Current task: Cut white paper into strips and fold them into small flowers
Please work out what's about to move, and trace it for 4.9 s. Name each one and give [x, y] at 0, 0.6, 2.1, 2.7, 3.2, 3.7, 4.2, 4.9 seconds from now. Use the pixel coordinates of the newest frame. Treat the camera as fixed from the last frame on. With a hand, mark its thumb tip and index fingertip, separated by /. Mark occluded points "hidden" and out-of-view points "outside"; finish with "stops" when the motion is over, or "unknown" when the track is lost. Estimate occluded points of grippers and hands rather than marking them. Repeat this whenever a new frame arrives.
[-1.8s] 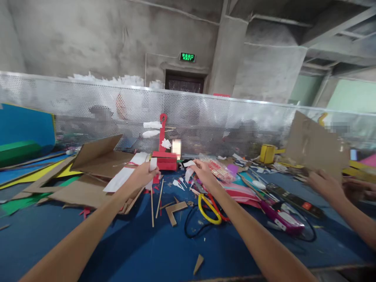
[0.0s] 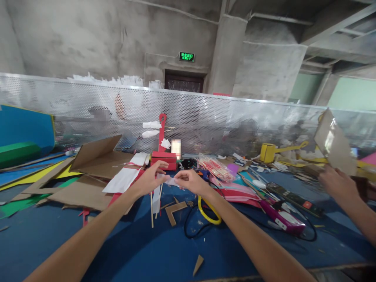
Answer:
white paper strip: [171, 181] [176, 186] [175, 185] [179, 176] [171, 178] [170, 182] [173, 181] [173, 179]
left hand: [169, 177]/[169, 168] [173, 186]/[170, 189] [175, 189]/[175, 186] [176, 184]/[180, 181] [170, 172]/[171, 172] [168, 172]/[171, 170] [169, 174]/[171, 172] [171, 178]/[173, 177]
right hand: [174, 182]/[174, 183] [173, 192]/[175, 183] [178, 179]/[176, 176] [177, 178]/[175, 174] [174, 180]/[172, 178] [173, 183]/[174, 186] [173, 181]/[175, 186] [175, 180]/[175, 183]

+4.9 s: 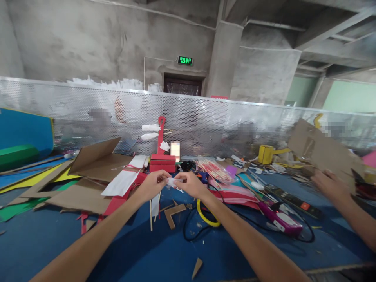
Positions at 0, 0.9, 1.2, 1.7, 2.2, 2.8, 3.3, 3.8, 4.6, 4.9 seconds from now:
left hand: [169, 180]/[172, 179] [173, 183]/[170, 186] [173, 182]/[171, 185] [173, 180]/[171, 184] [173, 180]/[173, 183] [172, 181]/[172, 183] stops

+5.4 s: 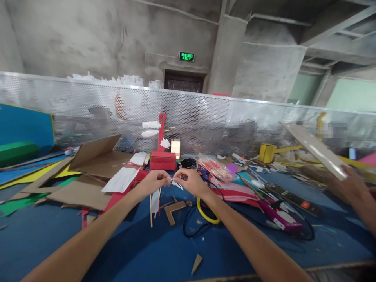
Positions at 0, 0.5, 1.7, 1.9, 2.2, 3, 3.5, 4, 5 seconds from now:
white paper strip: [155, 201] [155, 201] [155, 201] [155, 201] [155, 199] [168, 190] [173, 179] [175, 186] [171, 184]
left hand: [173, 180]/[171, 183] [173, 181]/[171, 184] [169, 184]/[169, 186] [166, 179]/[167, 180] [156, 187]/[157, 181] [170, 176]/[170, 166] [167, 173]/[166, 164] [172, 185]/[173, 183] [171, 187]/[170, 191]
right hand: [173, 180]/[173, 180] [176, 176]/[176, 177] [174, 185]/[173, 185] [178, 181]/[176, 183] [185, 182]/[182, 181] [170, 186]/[170, 173] [175, 179]/[175, 170] [173, 184]/[175, 179] [174, 184]/[171, 184]

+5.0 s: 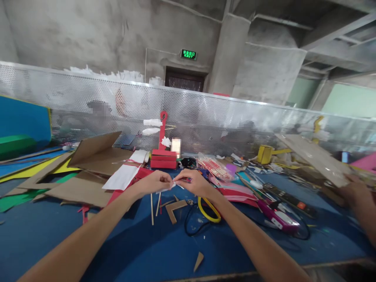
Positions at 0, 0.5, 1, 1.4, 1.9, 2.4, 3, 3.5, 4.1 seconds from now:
white paper strip: [174, 183] [178, 180] [180, 176] [178, 178] [171, 179] [172, 185] [172, 185] [171, 187] [174, 187]
left hand: [173, 186]/[172, 189] [175, 187]/[175, 187] [178, 185]/[179, 182] [178, 179]/[179, 179] [176, 173]/[172, 174] [175, 179]/[176, 174] [172, 176]/[173, 176] stops
right hand: [177, 183]/[174, 183] [179, 178]/[176, 175] [178, 176]/[177, 175] [177, 178]/[175, 175] [171, 182]/[172, 180] [173, 182]/[174, 189] [171, 187]/[174, 190] [172, 185]/[172, 188] [174, 185]/[176, 188]

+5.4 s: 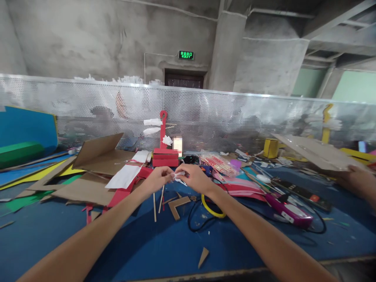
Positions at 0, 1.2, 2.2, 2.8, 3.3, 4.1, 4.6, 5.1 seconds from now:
right hand: [177, 177]/[175, 176] [178, 172]/[178, 174] [179, 169]/[183, 182] [177, 174]/[176, 174] [177, 171]/[180, 179] [180, 169]/[181, 174] [178, 171]/[181, 179] [177, 176]/[176, 176]

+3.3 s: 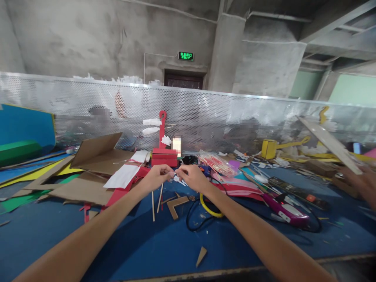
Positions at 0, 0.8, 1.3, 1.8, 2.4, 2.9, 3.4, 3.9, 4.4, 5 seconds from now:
left hand: [175, 173]/[174, 176] [175, 174]/[173, 176] [175, 175]/[173, 177] [175, 176]/[174, 178] [175, 176]/[174, 178] [175, 175]/[172, 178] [175, 176]/[174, 179] [175, 175]/[172, 178] [173, 177]/[171, 180] [134, 169]/[129, 164]
right hand: [176, 170]/[179, 179] [179, 169]/[179, 174] [177, 170]/[180, 179] [176, 175]/[175, 175] [177, 171]/[178, 178] [179, 171]/[179, 174] [178, 171]/[180, 178] [176, 175]/[175, 176] [177, 178]/[175, 182] [181, 180]/[183, 181]

